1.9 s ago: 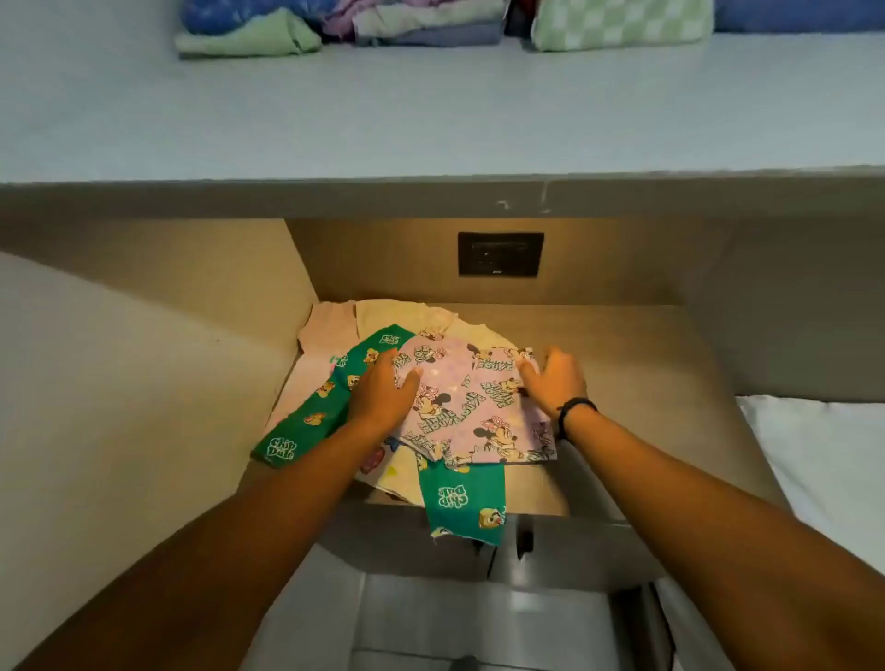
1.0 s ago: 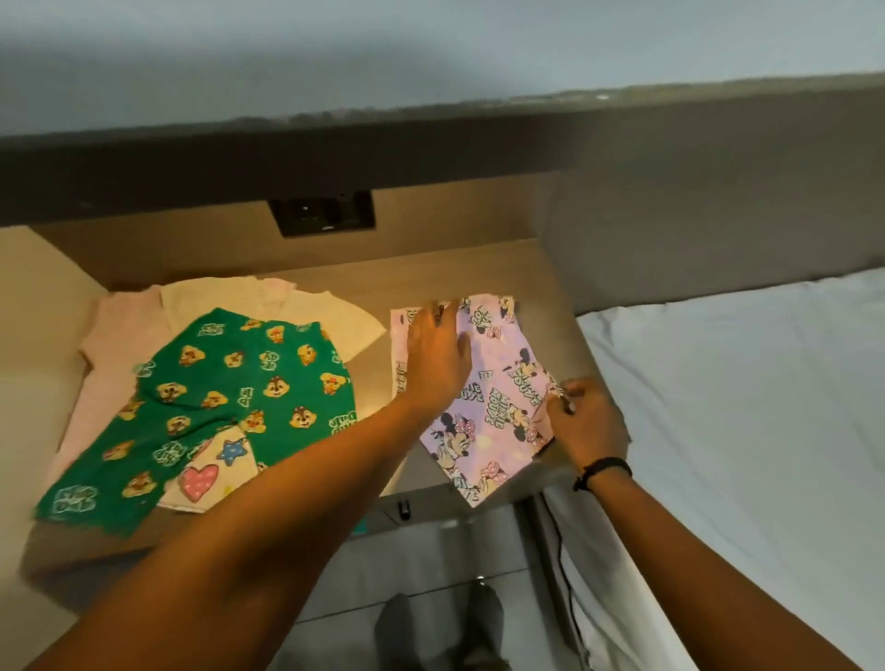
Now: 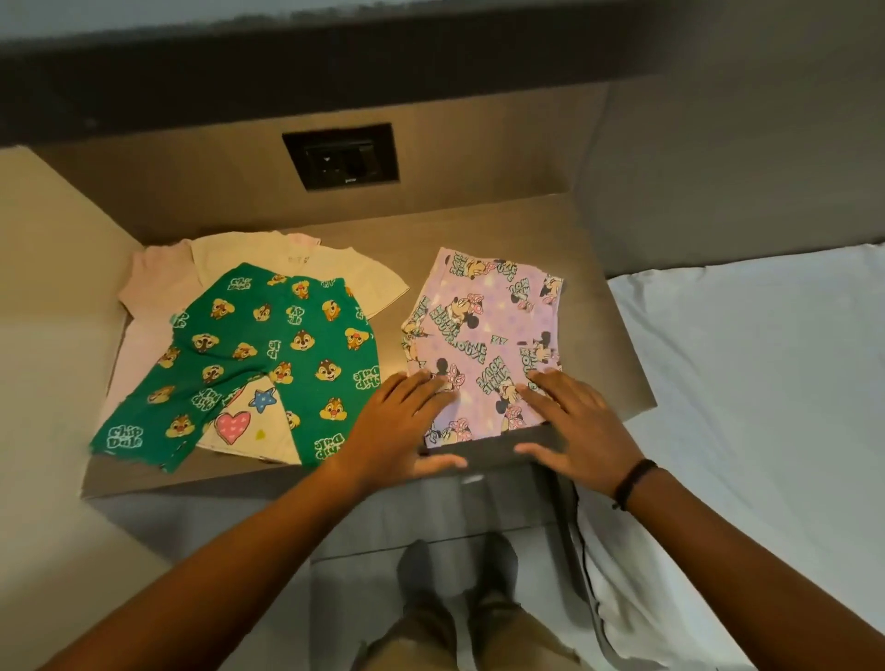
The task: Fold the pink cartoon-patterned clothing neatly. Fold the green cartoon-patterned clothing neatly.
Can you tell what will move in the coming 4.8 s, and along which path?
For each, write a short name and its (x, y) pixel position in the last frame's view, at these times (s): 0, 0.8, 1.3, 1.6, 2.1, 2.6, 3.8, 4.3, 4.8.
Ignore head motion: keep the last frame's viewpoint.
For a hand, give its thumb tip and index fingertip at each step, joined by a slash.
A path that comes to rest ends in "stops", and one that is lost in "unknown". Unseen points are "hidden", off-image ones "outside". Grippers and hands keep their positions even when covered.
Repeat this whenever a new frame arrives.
pink Minnie Mouse patterned shorts: (484, 346) (499, 326) (492, 333) (482, 340) (486, 369) (474, 341) (570, 358) (587, 357) (587, 357)
green chipmunk patterned pants: (256, 353) (256, 353) (256, 353) (256, 353) (256, 353) (256, 353) (256, 353) (289, 350) (376, 323)
white giraffe print T-shirt: (270, 256) (270, 256) (270, 256) (270, 256) (270, 256) (270, 256) (270, 256) (270, 256) (277, 280)
left hand: (463, 451)/(453, 388) (469, 294)/(453, 259) (473, 323)/(466, 287) (475, 348)/(463, 307) (459, 439)/(467, 409) (450, 334)/(432, 312) (561, 347)/(545, 313) (276, 401)/(241, 380) (291, 409)/(248, 375)
right hand: (520, 437)/(522, 387) (536, 302)/(531, 287) (499, 353)/(518, 316) (497, 341)/(499, 304) (522, 431)/(508, 409) (493, 331)/(488, 305) (582, 337)/(589, 304) (320, 366)/(318, 326) (404, 350)/(413, 312)

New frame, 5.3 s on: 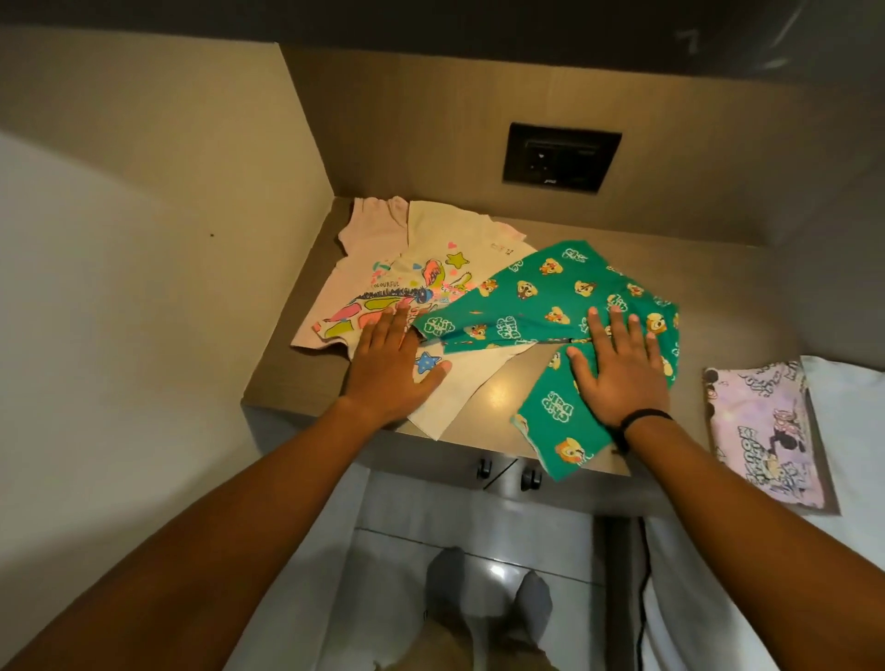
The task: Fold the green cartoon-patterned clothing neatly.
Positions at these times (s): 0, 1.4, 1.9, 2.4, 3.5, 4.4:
green chipmunk patterned pants: (574, 325) (557, 349) (561, 350) (568, 352) (582, 333) (551, 349)
white giraffe print T-shirt: (442, 291) (347, 255) (344, 288) stops
pink floral print T-shirt: (359, 263) (280, 310) (280, 324) stops
left hand: (446, 363)/(416, 314) (383, 286)/(364, 263) (543, 344)/(529, 301) (532, 404)/(518, 356) (564, 300)/(533, 268) (542, 348)/(531, 306)
right hand: (576, 349)/(597, 313) (522, 355)/(561, 320) (587, 329)/(613, 304) (592, 397)/(610, 360) (619, 322)/(618, 305) (560, 354)/(575, 320)

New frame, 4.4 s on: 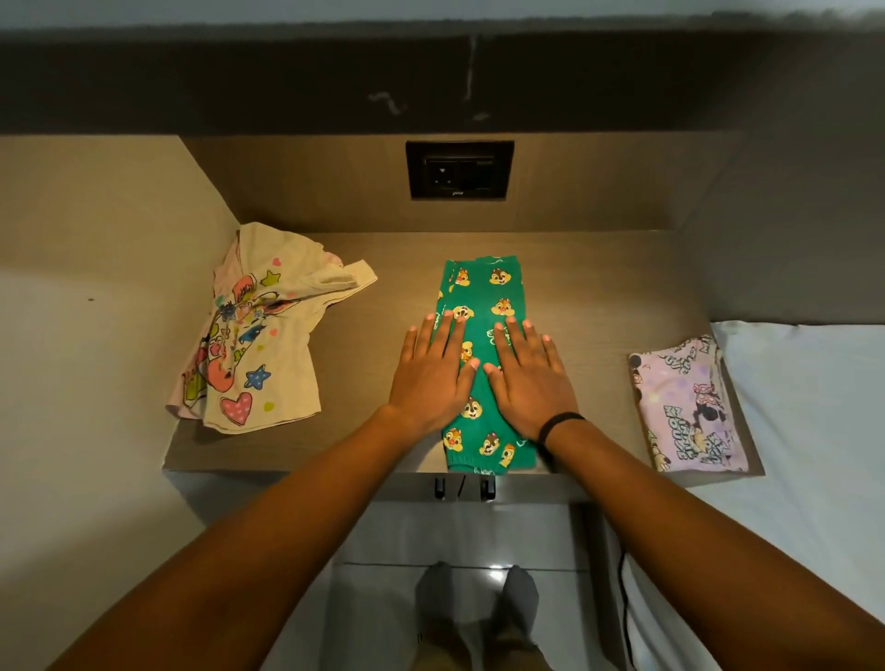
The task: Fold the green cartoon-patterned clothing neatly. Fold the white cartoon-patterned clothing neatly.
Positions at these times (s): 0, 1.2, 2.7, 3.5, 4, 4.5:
green chipmunk patterned pants: (481, 360) (494, 358) (685, 396) stops
white giraffe print T-shirt: (263, 328) (263, 328) (263, 328) (285, 324) (434, 373) (452, 364)
pink floral print T-shirt: (188, 380) (188, 380) (188, 380) (188, 380) (307, 340) (324, 352)
left hand: (473, 359)/(457, 318) (473, 321)/(459, 312) (665, 387)/(650, 346) (346, 372)/(316, 340) (398, 334)/(390, 314) (319, 334)/(297, 304)
right hand: (490, 363)/(502, 327) (505, 319)/(513, 319) (693, 382)/(692, 350) (347, 343)/(348, 307) (478, 335)/(472, 318) (503, 318)/(526, 290)

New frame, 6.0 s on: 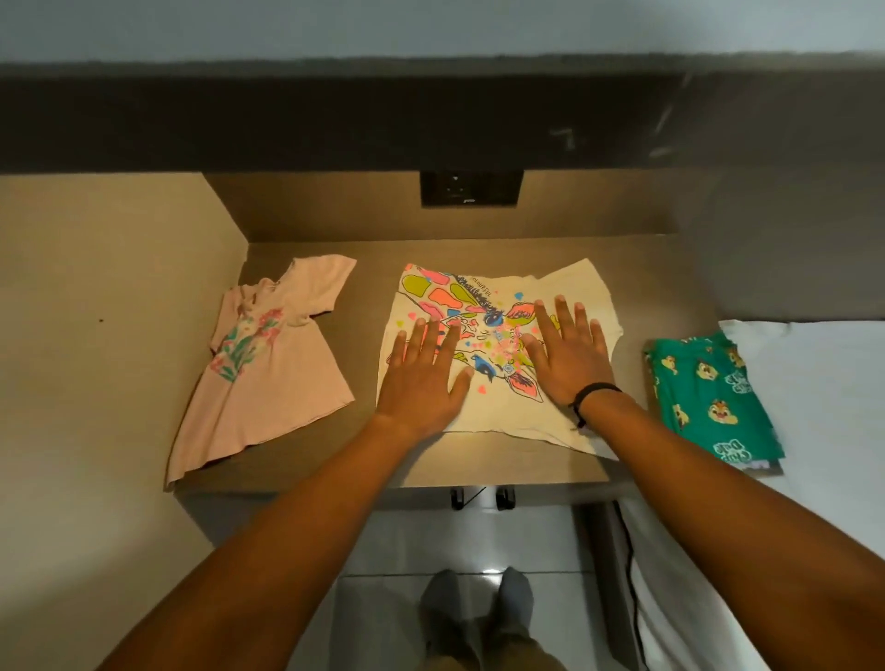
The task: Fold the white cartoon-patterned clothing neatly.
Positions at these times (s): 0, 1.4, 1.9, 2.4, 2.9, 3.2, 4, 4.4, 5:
white giraffe print T-shirt: (495, 353) (498, 400) (497, 355) (506, 386) (508, 402) (505, 409) (498, 393) (494, 389) (490, 382)
left hand: (468, 369)/(453, 324) (409, 482)/(403, 464) (411, 320)/(406, 308) (471, 384)/(456, 346) (429, 384)/(429, 368) (421, 407)/(434, 381) (458, 368)/(419, 337) (468, 343)/(444, 307) (477, 396)/(463, 352)
right hand: (529, 336)/(542, 303) (596, 483)/(592, 461) (561, 303)/(560, 303) (532, 378)/(535, 338) (549, 376)/(551, 351) (565, 395)/(563, 374) (530, 384)/(511, 350) (509, 398)/(519, 359) (504, 382)/(498, 344)

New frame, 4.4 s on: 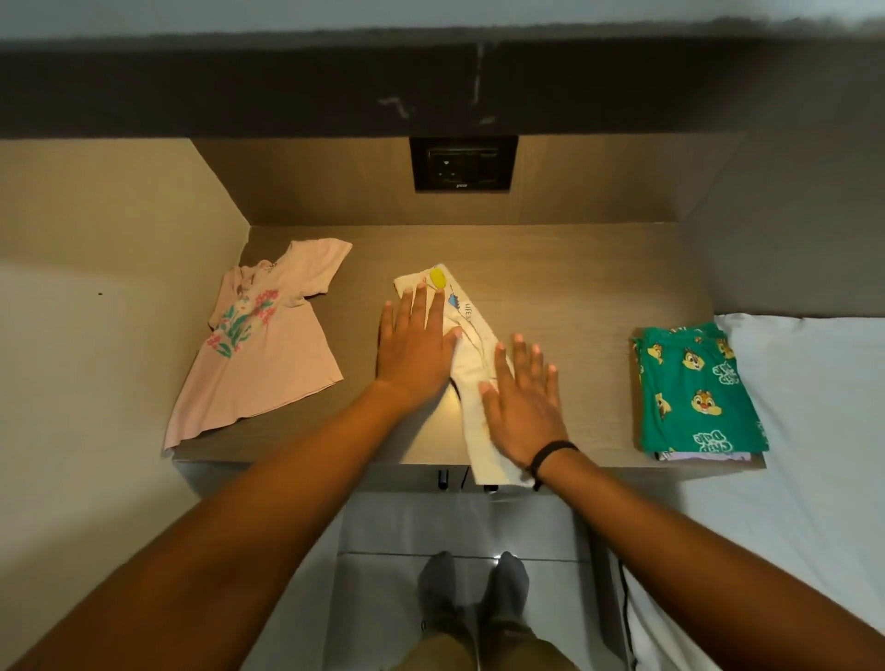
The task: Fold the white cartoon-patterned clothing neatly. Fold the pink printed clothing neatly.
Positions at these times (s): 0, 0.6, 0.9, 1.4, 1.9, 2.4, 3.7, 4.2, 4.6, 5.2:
white giraffe print T-shirt: (472, 371) (466, 363) (467, 371) (464, 336) (465, 331) (611, 366) (692, 382) stops
pink floral print T-shirt: (260, 336) (260, 336) (260, 336) (260, 336) (260, 336) (260, 336) (236, 332) (331, 316) (364, 359) (410, 357)
left hand: (455, 327)/(433, 291) (459, 378)/(449, 335) (446, 473)/(454, 432) (432, 317)/(432, 331) (452, 312)/(422, 314) (571, 338)/(565, 314) (295, 369)/(275, 344) (387, 378)/(390, 336) (370, 378)/(366, 366) (427, 354)/(404, 314)
right hand: (492, 381)/(504, 343) (486, 365)/(483, 328) (514, 471)/(495, 429) (496, 308)/(496, 298) (472, 315)/(488, 309) (630, 344)/(648, 327) (342, 347)/(333, 320) (412, 382)/(429, 352) (427, 346)/(430, 327) (469, 356)/(494, 322)

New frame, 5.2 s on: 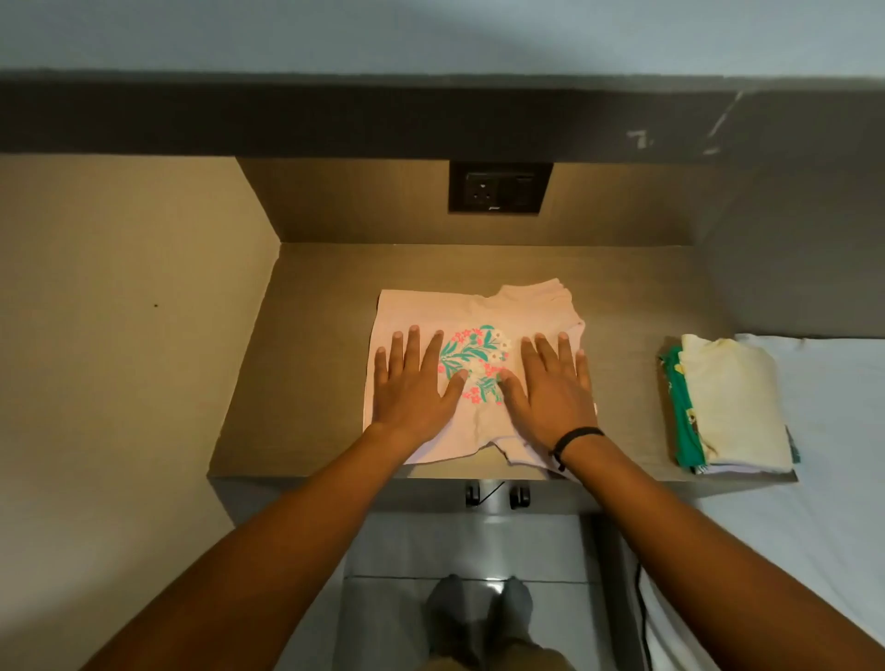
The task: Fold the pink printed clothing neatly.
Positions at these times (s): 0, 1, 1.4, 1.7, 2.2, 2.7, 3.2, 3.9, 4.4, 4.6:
pink floral print T-shirt: (477, 371) (480, 385) (477, 357) (482, 361) (500, 395) (499, 413) (500, 397) (486, 396) (489, 390) (488, 399)
left hand: (463, 370)/(438, 330) (387, 443)/(388, 429) (404, 327)/(394, 314) (462, 359)/(439, 322) (443, 381)/(444, 344) (425, 395)/(433, 382) (465, 383)/(452, 341) (468, 370)/(452, 336) (467, 431)/(468, 390) (462, 498)/(475, 462)
right hand: (506, 372)/(526, 339) (573, 449)/(568, 430) (541, 318)/(542, 315) (512, 352)/(512, 315) (558, 375)/(537, 336) (559, 410)/(559, 393) (533, 408)/(526, 371) (504, 369)/(507, 338) (517, 426)/(507, 387) (530, 498)/(519, 453)

